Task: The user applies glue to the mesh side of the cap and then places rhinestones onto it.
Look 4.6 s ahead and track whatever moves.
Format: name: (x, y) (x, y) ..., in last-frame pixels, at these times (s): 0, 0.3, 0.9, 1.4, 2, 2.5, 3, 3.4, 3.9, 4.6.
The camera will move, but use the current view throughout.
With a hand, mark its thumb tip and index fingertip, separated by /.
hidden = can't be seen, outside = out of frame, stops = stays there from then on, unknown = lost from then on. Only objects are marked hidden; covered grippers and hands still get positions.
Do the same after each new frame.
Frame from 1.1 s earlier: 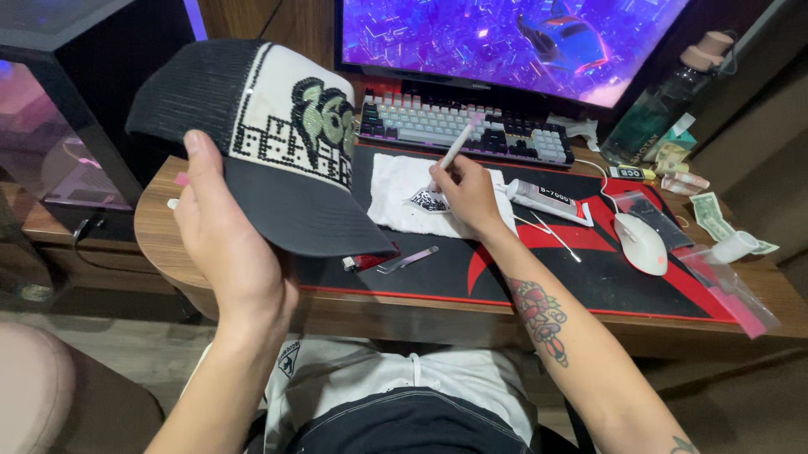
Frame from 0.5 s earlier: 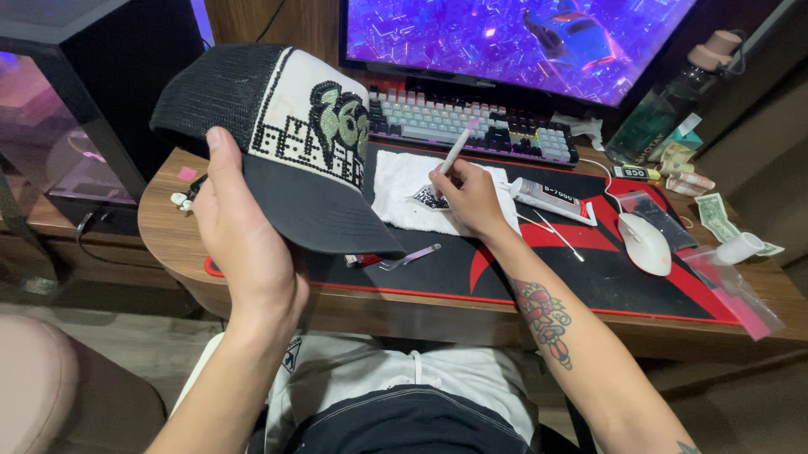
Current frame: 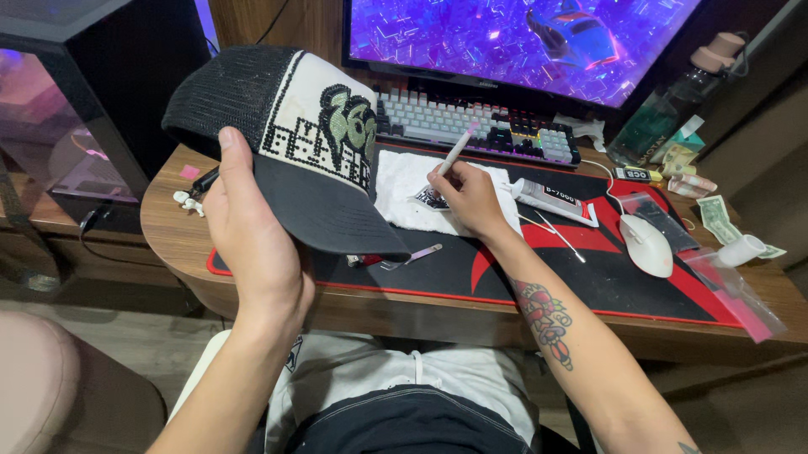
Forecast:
black and white trucker cap: (290, 146) (293, 147) (299, 151) (382, 190) (433, 225) (431, 224) (430, 226) (428, 228) (443, 209) (391, 159)
white rhinestone picker pen: (454, 153) (454, 153) (464, 151) (580, 177) (624, 307) (614, 308) (609, 306) (627, 279) (660, 250) (614, 236)
left hand: (222, 138)/(262, 182) (226, 139)/(270, 175) (234, 139)/(284, 161) (326, 186)/(370, 227) (397, 241)/(396, 303) (398, 245)/(400, 305) (398, 244)/(400, 304) (397, 242)/(396, 300) (391, 233)/(404, 287) (308, 174)/(363, 166)
right hand: (430, 176)/(431, 180) (432, 174)/(431, 181) (438, 169)/(439, 173) (515, 185)/(503, 182) (493, 282)/(492, 268) (489, 284)/(483, 269) (486, 285)/(484, 268) (512, 270)/(508, 259) (546, 242)/(547, 232) (581, 181)/(568, 170)

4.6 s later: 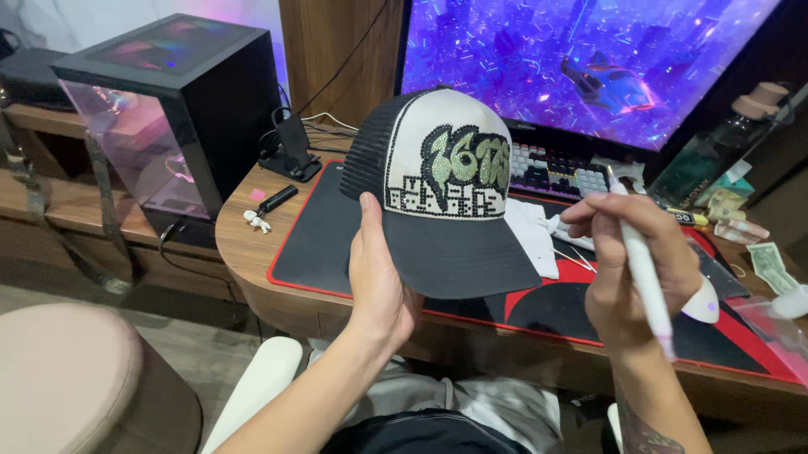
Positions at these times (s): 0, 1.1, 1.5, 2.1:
black and white trucker cap: (436, 189) (430, 192) (427, 196) (349, 162)
white rhinestone picker pen: (640, 265) (535, 286) (527, 293) (486, 275)
left hand: (365, 199)/(411, 195) (366, 179)/(407, 179) (364, 175)/(420, 166) (296, 137)/(328, 130)
right hand: (608, 213)/(596, 204) (512, 261)/(489, 254) (510, 270)/(481, 259) (442, 270)/(449, 233)

